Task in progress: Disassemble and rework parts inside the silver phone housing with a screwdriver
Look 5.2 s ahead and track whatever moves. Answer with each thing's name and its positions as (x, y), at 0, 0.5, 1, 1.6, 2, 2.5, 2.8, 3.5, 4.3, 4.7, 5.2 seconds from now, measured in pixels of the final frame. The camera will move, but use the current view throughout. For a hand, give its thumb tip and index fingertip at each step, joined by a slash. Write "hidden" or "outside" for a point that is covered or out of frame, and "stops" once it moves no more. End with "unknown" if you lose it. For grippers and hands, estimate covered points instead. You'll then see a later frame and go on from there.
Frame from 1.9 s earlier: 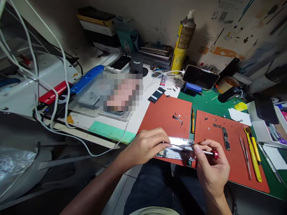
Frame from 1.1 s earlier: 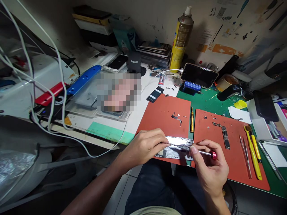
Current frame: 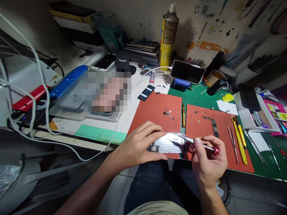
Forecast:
silver phone housing: (166, 143) (170, 143) stops
silver screwdriver with red cap: (197, 143) (197, 161) (199, 158) (194, 154) (194, 154) (192, 154) (189, 154) (188, 154) (193, 158) (200, 155) (193, 155)
left hand: (166, 157)/(167, 136) (166, 150)/(170, 138) (166, 148)/(176, 135) (165, 148)/(177, 135) (166, 148)/(177, 135) (165, 149)/(177, 136) (166, 149)/(177, 137) (167, 149)/(178, 135) (164, 149)/(175, 135) (169, 143)/(176, 137) (169, 144)/(170, 146)
right hand: (196, 141)/(204, 140) (192, 161)/(207, 161) (192, 157)/(208, 158) (187, 153)/(200, 154) (188, 153)/(200, 154) (186, 153)/(196, 154) (184, 153)/(191, 155) (183, 154)/(187, 157) (191, 157)/(200, 159) (201, 155)/(207, 155) (195, 155)/(200, 153)

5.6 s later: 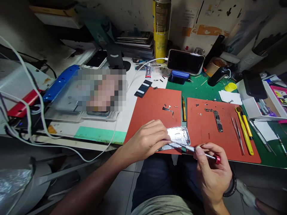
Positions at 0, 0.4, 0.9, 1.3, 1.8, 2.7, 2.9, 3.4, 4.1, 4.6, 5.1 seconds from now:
left hand: (170, 140)/(171, 142) (169, 141)/(171, 143) (174, 150)/(173, 139) (169, 147)/(172, 133) (167, 144)/(172, 134) (168, 145)/(177, 135) (167, 144)/(177, 135) (168, 144)/(176, 138) stops
right hand: (196, 149)/(202, 147) (194, 151)/(203, 146) (197, 149)/(203, 147) (197, 151)/(208, 150) (192, 148)/(202, 148) (190, 147)/(200, 147) (190, 147)/(199, 147) (187, 146)/(193, 148) (189, 146)/(195, 146) (188, 145)/(197, 143) (188, 145)/(197, 143)

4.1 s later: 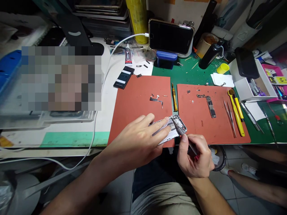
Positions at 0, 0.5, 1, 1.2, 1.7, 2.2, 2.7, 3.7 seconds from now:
silver phone housing: (165, 131) (166, 131) (166, 131) (166, 130) (165, 131) (165, 130) (162, 131) (160, 133)
silver screwdriver with red cap: (184, 137) (184, 138) (184, 138) (184, 138) (185, 138) (207, 112) (177, 93) (184, 131)
left hand: (157, 140)/(167, 132) (157, 139)/(168, 130) (158, 139)/(168, 130) (160, 139)/(168, 130) (161, 140)/(170, 128) (161, 143)/(169, 128) (164, 145)/(168, 127) (155, 132)/(156, 133)
right hand: (182, 138)/(188, 137) (181, 137)/(189, 135) (181, 136)/(189, 135) (180, 136)/(188, 135) (181, 135)/(187, 136) (201, 109)/(210, 104) (175, 91)/(178, 88) (184, 130)/(189, 122)

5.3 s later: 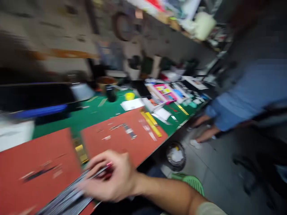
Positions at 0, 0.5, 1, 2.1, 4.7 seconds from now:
silver screwdriver with red cap: (93, 176) (108, 170) (121, 165) (98, 208) (101, 207)

